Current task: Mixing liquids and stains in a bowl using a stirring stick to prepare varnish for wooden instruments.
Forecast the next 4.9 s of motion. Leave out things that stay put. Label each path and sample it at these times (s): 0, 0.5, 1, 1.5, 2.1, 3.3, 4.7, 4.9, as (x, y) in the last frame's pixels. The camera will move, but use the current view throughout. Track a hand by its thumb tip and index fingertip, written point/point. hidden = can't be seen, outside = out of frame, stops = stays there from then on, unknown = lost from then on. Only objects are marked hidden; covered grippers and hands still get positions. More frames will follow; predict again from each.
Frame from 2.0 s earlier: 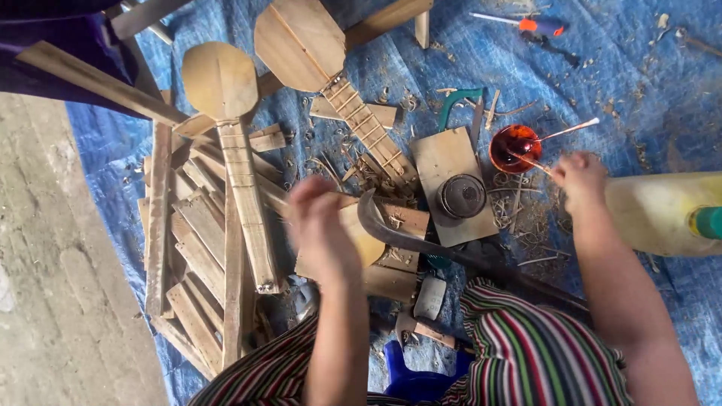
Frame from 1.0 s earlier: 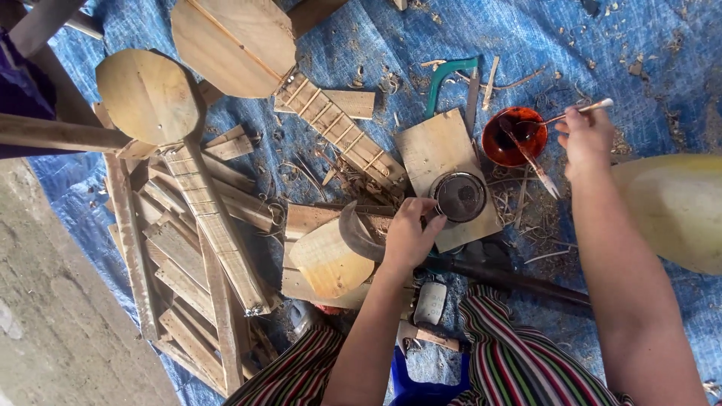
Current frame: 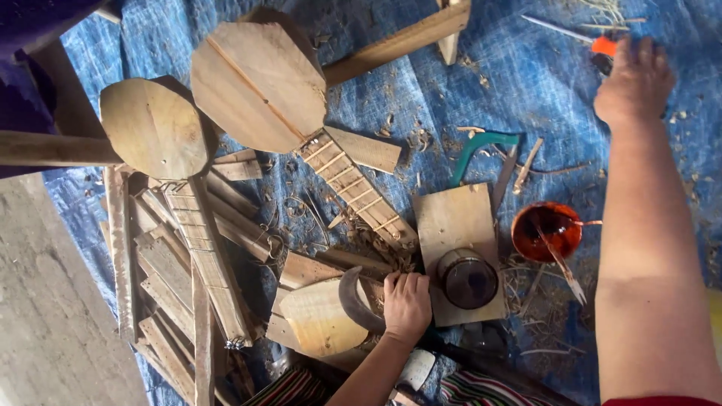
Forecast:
orange and blue screwdriver: (602, 46) (589, 84) (578, 399) (532, 387) (516, 351) (530, 392) (517, 336) (511, 333)
left hand: (420, 286)/(427, 283) (419, 289)/(425, 289) (428, 293)/(424, 283) (466, 313)/(474, 264) (468, 302)/(434, 288) (466, 309)/(459, 253) stops
right hand: (617, 93)/(630, 34) (582, 106)/(621, 75) (565, 392)/(576, 358) (528, 397)/(526, 365) (513, 359)/(510, 338) (525, 397)/(525, 368) (509, 342)/(510, 325) (502, 336)/(505, 323)

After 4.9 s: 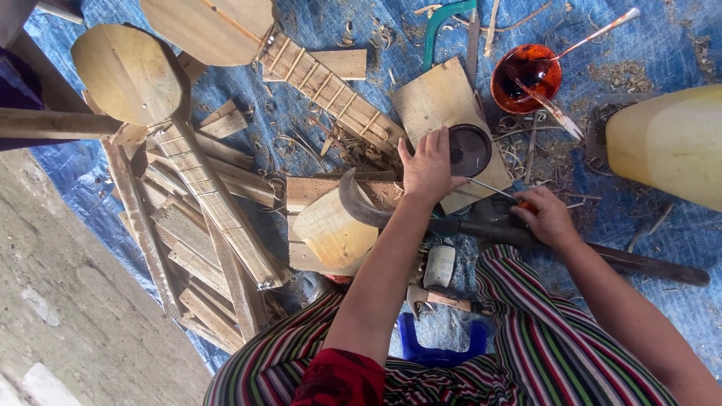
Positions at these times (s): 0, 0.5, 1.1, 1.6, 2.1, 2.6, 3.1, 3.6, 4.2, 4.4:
orange and blue screwdriver: (521, 202) (519, 199) (548, 180) (515, 179) (508, 168) (545, 201) (535, 201) (534, 186) (501, 184) (526, 197)
small varnish tin: (467, 151) (469, 151) (472, 151) (477, 150) (479, 151) (475, 150) (482, 156) (472, 155) (483, 154) (470, 157)
round tin lid: (468, 150) (470, 150) (473, 150) (478, 149) (480, 150) (476, 149) (483, 154) (473, 145) (484, 148) (472, 148)
left hand: (464, 185)/(443, 128) (468, 182)/(445, 130) (467, 187)/(447, 135) (475, 180)/(467, 123) (481, 182)/(461, 123) (479, 180)/(458, 124) (477, 186)/(478, 117) (489, 169)/(450, 110) (498, 178)/(461, 114) (486, 178)/(445, 115)
right hand: (514, 209)/(514, 195) (520, 207)/(523, 196) (537, 184)/(547, 183) (513, 190)/(512, 165) (506, 184)/(504, 162) (544, 209)/(533, 187) (548, 214)/(534, 194) (553, 203)/(538, 182) (505, 196)/(498, 180) (527, 203)/(523, 186)

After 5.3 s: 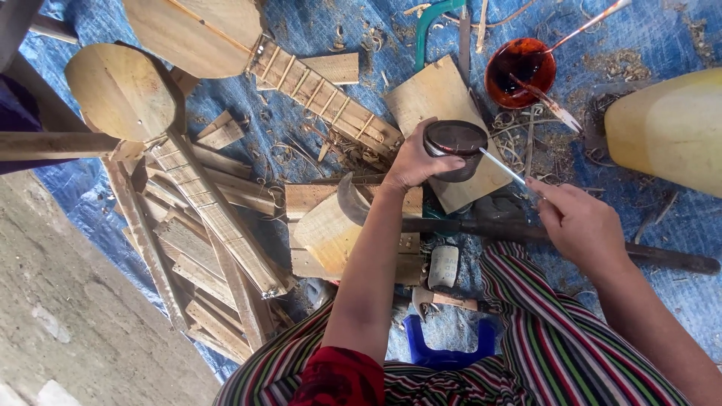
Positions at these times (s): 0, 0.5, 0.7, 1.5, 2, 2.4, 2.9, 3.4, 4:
orange and blue screwdriver: (528, 185) (529, 197) (522, 196) (533, 194) (636, 190) (592, 194) (563, 189) (564, 178) hidden
small varnish tin: (455, 150) (456, 150) (458, 146) (473, 178) (458, 173) (464, 149) (469, 130) (460, 138) (452, 143)
round tin lid: (456, 138) (456, 136) (456, 130) (479, 171) (573, 138) (537, 154) (514, 178) (514, 171) (514, 171)
left hand: (462, 161)/(437, 119) (459, 162)/(440, 118) (464, 162)/(439, 117) (470, 210)/(472, 140) (462, 225)/(439, 139) (477, 186)/(439, 122) (488, 158)/(438, 116) (469, 170)/(437, 142) (410, 142)/(401, 113)
right hand: (543, 201)/(529, 179) (538, 209)/(528, 183) (531, 210)/(521, 181) (514, 196)/(508, 186) (616, 165)/(631, 171) (574, 164)/(578, 160) (544, 169)/(539, 167) (555, 176)/(556, 175) (557, 160)/(563, 152)

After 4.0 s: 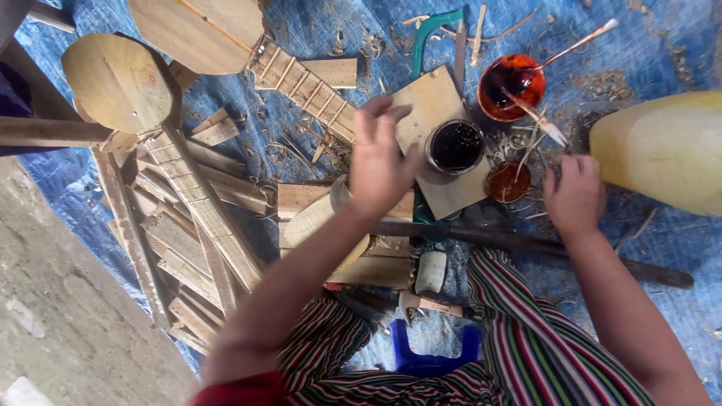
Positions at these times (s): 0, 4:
wooden stirring stick: (535, 116) (450, 123)
right hand: (552, 172)/(558, 164) (464, 119)/(466, 121)

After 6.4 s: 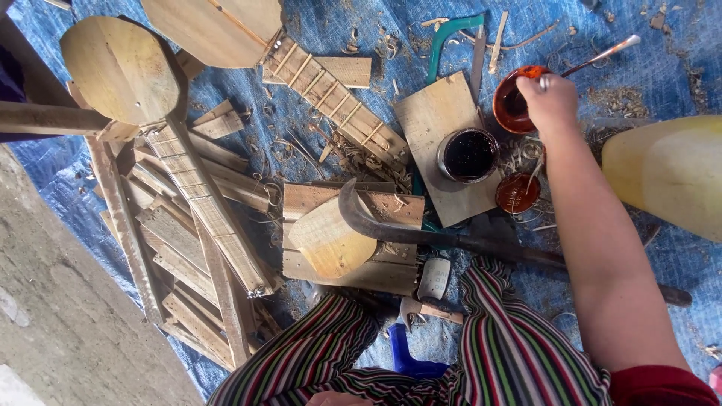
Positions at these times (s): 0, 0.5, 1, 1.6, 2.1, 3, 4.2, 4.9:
orange bowl: (520, 100) (526, 97) (531, 110) outside outside outside outside outside
wooden stirring stick: (543, 85) (561, 97) (568, 120) (426, 285) outside outside outside (322, 375)
right hand: (523, 84)/(536, 96) (551, 104)/(551, 115) (556, 125)/(554, 133) (406, 317)/(400, 272) outside outside outside (301, 374)/(301, 361)

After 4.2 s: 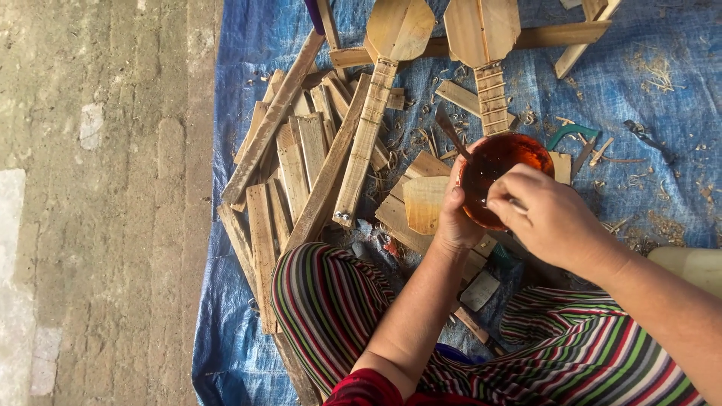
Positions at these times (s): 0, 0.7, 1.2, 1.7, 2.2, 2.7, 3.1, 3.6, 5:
orange bowl: (505, 178) (506, 184) (490, 175) (451, 197) (442, 197) stops
wooden stirring stick: (510, 204) (541, 177) (560, 162) (548, 172) (535, 174) (513, 192) (517, 189) (516, 188) (455, 199)
long thin stained spoon: (455, 136) (455, 136) (455, 136) (455, 136) (437, 188) (431, 172) (451, 171) (468, 165) (424, 190)
left hand: (464, 192)/(485, 142) (467, 187)/(488, 149) (451, 180)/(470, 152) (431, 196)/(432, 182) (427, 208)/(429, 197) (420, 182)/(422, 179) (440, 183)/(446, 179) (438, 174)/(443, 168) (404, 195)/(394, 196)
right hand: (493, 203)/(497, 204) (526, 173)/(526, 168) (567, 162)/(563, 160) (563, 171)/(556, 166) (552, 185)/(557, 180) (520, 199)/(526, 196) (523, 197)/(532, 196) (524, 198)/(533, 196) (451, 200)/(448, 201)

